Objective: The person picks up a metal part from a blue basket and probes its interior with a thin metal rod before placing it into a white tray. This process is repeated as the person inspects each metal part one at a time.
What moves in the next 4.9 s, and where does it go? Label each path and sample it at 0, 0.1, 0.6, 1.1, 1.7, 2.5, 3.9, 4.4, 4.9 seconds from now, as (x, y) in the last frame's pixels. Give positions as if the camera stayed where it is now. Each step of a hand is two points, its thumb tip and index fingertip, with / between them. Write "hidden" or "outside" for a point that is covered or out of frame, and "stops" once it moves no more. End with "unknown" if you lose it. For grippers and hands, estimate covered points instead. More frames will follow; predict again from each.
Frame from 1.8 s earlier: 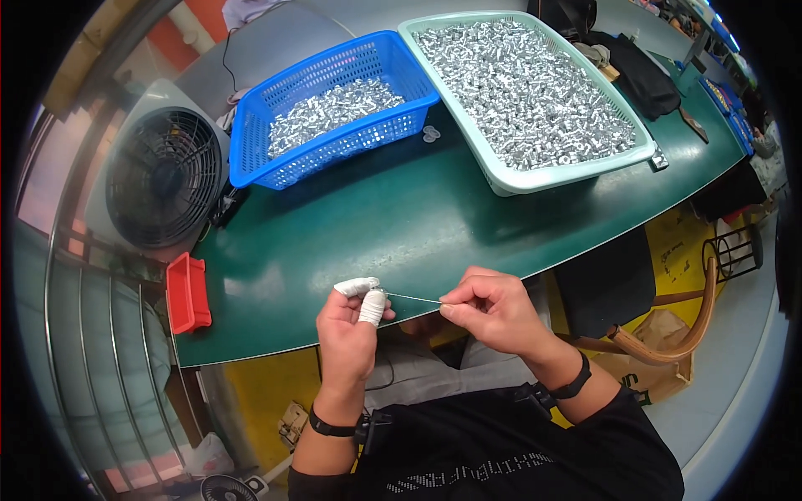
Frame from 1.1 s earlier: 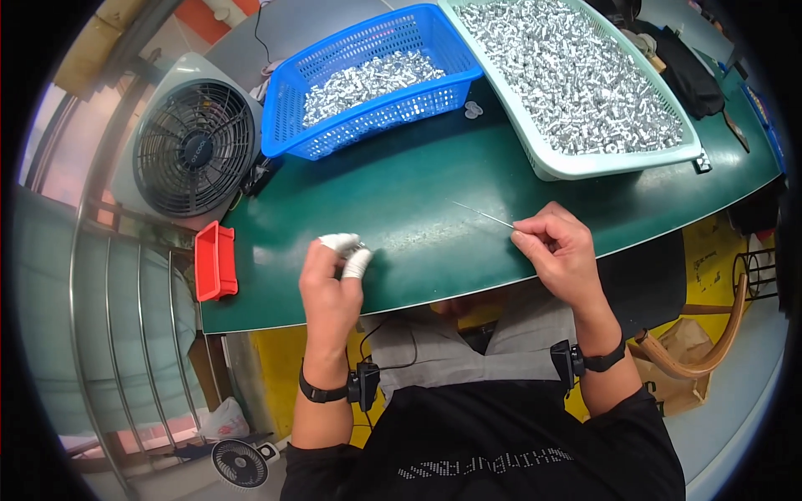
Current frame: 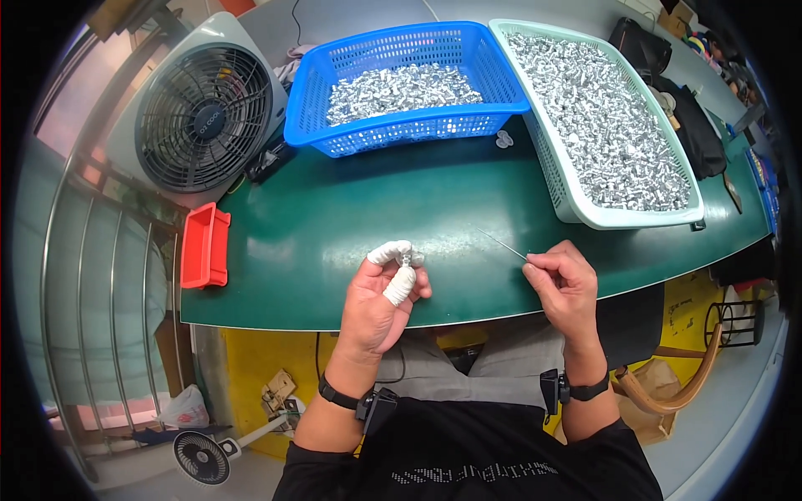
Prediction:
thin metal rod: (506, 247) (506, 246) (510, 238) (496, 245) (518, 253) (517, 267) (650, 267) (609, 261) (490, 295)
small silver metal part: hidden hidden hidden hidden hidden hidden (543, 303) (505, 294) (452, 271)
left hand: (410, 277)/(405, 246) (408, 275)/(404, 246) (404, 272)/(405, 246) (407, 276)/(406, 249) (342, 101)/(336, 89) (542, 167)/(540, 161) (535, 309)/(548, 287) (501, 302)/(511, 280) (440, 281)/(451, 262)
right hand: (529, 270)/(531, 263) (530, 270)/(531, 263) (539, 267)/(538, 258) (533, 262)/(529, 258) (540, 271)/(539, 265) (542, 281)/(547, 270) (628, 284)/(622, 283) (602, 286)/(596, 282) (517, 320)/(517, 311)

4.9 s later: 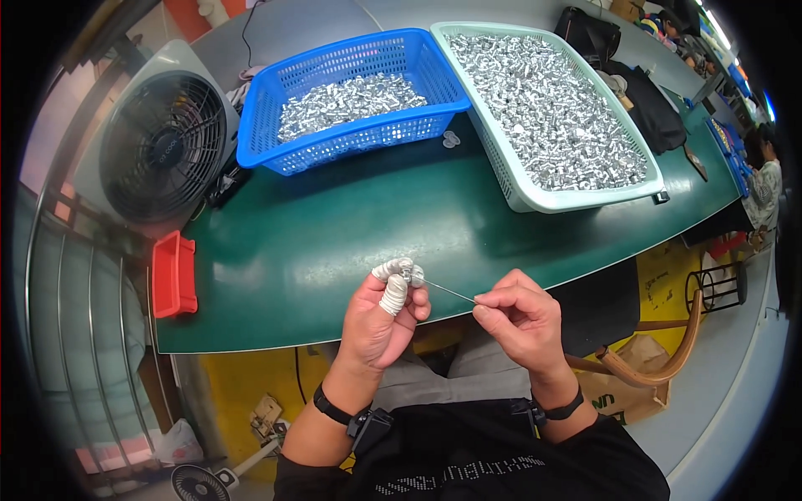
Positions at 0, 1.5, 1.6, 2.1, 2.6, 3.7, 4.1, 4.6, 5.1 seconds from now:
thin metal rod: (450, 292) (452, 309) (455, 302) (449, 304) (434, 297) (441, 300) (440, 320) (446, 314) (446, 321)
small silver metal part: (409, 273) hidden hidden hidden (378, 271) hidden hidden hidden (433, 310)
left hand: (397, 284)/(406, 264) (428, 299)/(431, 297) (429, 296)/(433, 293) (421, 303)/(427, 293) (360, 276)/(380, 269) (413, 288)/(415, 296) (424, 301)/(421, 299) (428, 311)/(424, 310) (425, 312)/(429, 299)
right hand: (481, 313)/(479, 305) (469, 331)/(474, 325) (481, 311)/(480, 313) (475, 313)/(478, 313) (467, 324)/(470, 317) (468, 313)/(470, 312) (458, 330)/(460, 325) (463, 335)/(470, 327) (469, 338)/(476, 330)

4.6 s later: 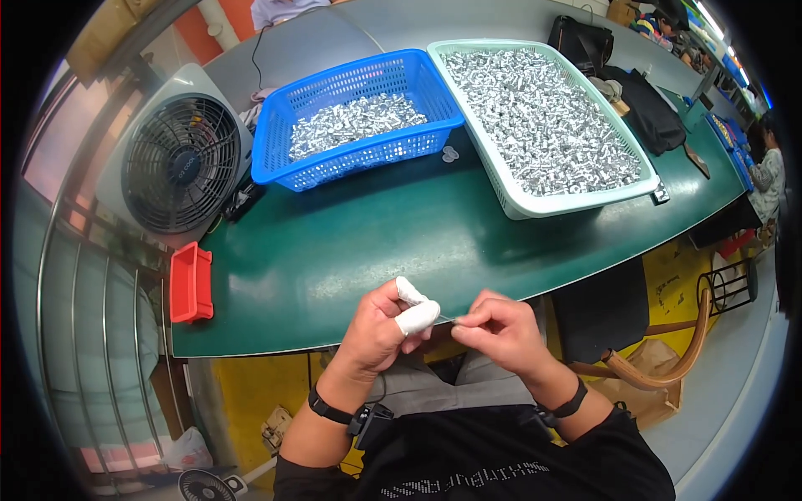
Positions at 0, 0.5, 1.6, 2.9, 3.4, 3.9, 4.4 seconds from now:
thin metal rod: (446, 318) (446, 324) (426, 311) (430, 316) (421, 319) (466, 251) (468, 234)
small silver metal part: hidden (433, 314) (386, 292) (399, 310) (389, 312) (356, 291) (324, 268)
left hand: (427, 314)/(424, 313) (425, 316)/(429, 304) (373, 301)/(383, 278) (393, 315)/(398, 298) (384, 319)/(386, 301) (344, 296)/(344, 283) (324, 279)/(322, 258)
right hand: (462, 337)/(468, 330) (468, 340)/(475, 332) (456, 327)/(457, 320) (459, 328)/(457, 326) (454, 333)/(451, 328) (494, 270)/(491, 262) (501, 258)/(497, 251)

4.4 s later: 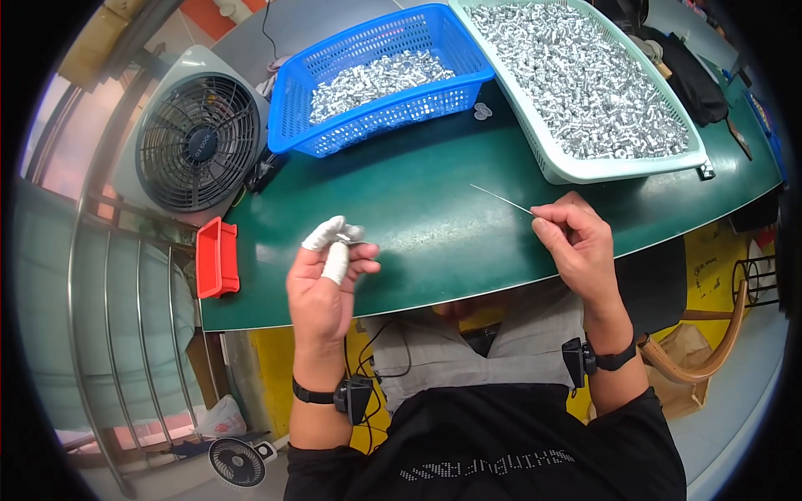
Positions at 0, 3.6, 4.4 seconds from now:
thin metal rod: (503, 199) (495, 221) (508, 230)
small silver metal part: (346, 238) (374, 235) hidden
left hand: (346, 249)/(344, 227) (374, 247)/(369, 223) (357, 78)/(346, 71)
right hand: (539, 227)/(535, 219) (537, 241)/(529, 232) (539, 244)/(542, 237)

